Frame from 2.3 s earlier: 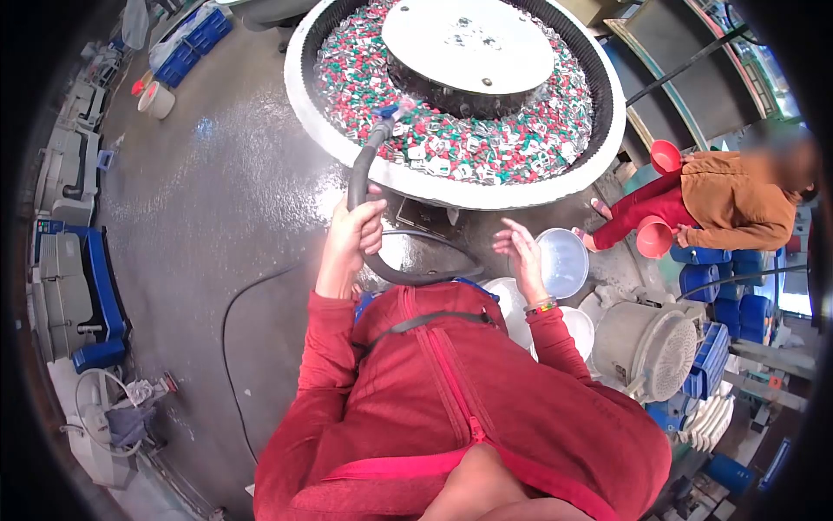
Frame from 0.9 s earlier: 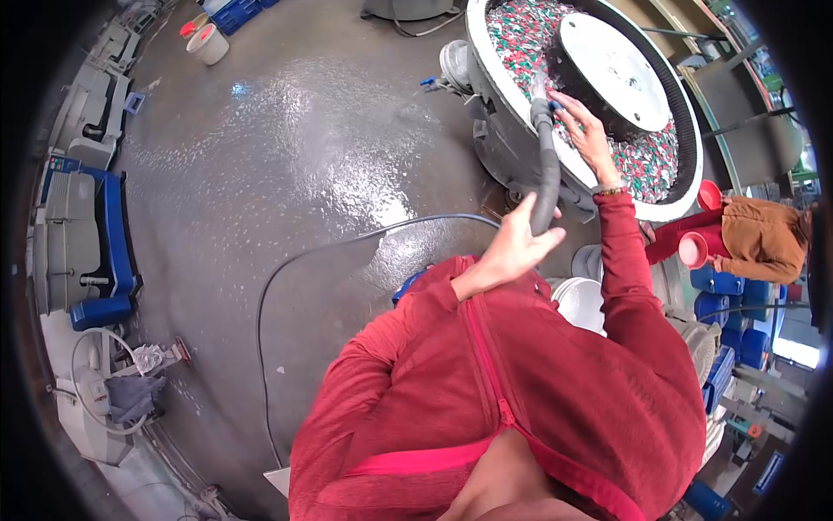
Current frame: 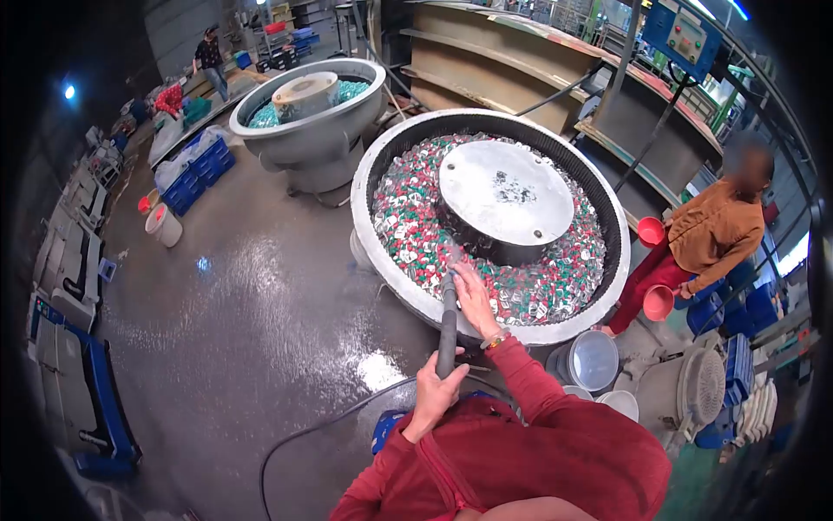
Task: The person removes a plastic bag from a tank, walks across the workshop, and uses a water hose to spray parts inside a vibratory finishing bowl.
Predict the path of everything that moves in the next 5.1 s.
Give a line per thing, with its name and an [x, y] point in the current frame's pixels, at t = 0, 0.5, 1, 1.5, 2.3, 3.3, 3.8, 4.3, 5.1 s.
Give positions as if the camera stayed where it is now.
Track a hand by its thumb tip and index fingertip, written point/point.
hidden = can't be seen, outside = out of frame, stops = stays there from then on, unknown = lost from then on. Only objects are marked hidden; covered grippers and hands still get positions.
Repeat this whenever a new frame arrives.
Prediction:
gray water hose with blue valve: [448, 336] [486, 336] [421, 324] [358, 348] [351, 319] [420, 335] [441, 324] [423, 328] [223, 375]
left hand: [468, 367]/[462, 353] [478, 353]/[486, 357] [424, 361]/[423, 344] [369, 380]/[365, 364] [364, 347]/[365, 331] [415, 361]/[422, 345] [452, 346]/[453, 331] [420, 357]/[415, 340] [220, 388]/[221, 372]
right hand: [459, 278]/[456, 267] [525, 304]/[527, 292] [456, 273]/[460, 257] [383, 275]/[382, 259] [439, 313]/[437, 299] [446, 398]/[446, 391] [477, 392]/[472, 384] [488, 405]/[471, 396] [390, 396]/[383, 386]

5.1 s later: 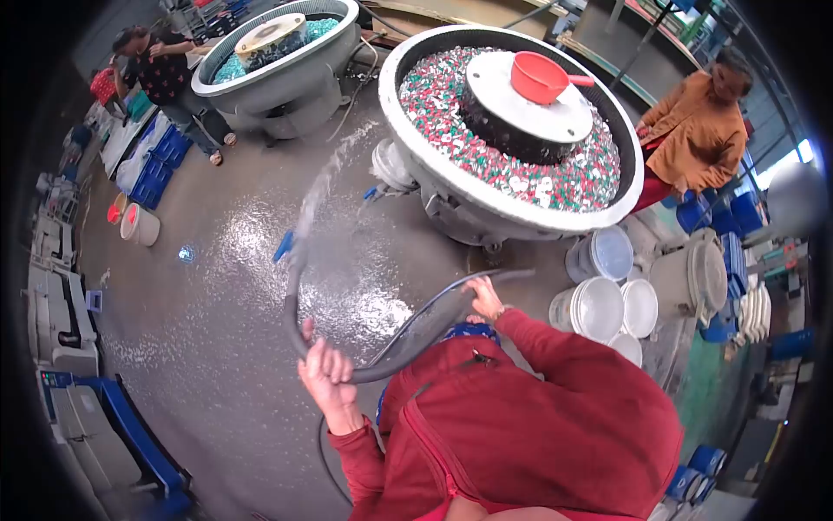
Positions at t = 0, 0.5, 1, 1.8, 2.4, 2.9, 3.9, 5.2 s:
gray water hose with blue valve: [294, 332] [239, 440] [208, 443] [170, 460] [127, 422] [102, 409] [86, 370] [87, 350]
left hand: [319, 341]/[310, 321] [239, 446]/[236, 433] [193, 441]/[191, 436] [160, 455]/[157, 452] [119, 418]/[119, 416] [90, 397]/[89, 397] [71, 364]/[72, 363] [67, 341]/[67, 341]
right hand: [475, 299]/[466, 291] [359, 330]/[354, 328] [307, 334]/[305, 335] [176, 325]/[175, 330] [159, 332]/[157, 335] [128, 331]/[129, 335] [111, 331]/[113, 331] [117, 312]/[118, 313]

